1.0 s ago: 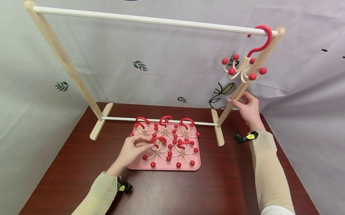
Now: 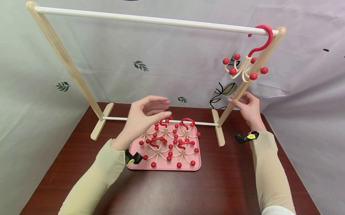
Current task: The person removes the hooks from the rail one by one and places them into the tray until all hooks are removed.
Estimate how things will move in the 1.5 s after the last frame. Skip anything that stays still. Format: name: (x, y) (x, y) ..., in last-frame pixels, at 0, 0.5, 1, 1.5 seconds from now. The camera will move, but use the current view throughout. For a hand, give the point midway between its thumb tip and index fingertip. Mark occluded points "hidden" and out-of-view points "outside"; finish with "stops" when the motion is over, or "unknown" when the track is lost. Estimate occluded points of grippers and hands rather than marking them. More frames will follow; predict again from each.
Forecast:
left hand: (165, 107) (199, 91) (222, 88) unknown

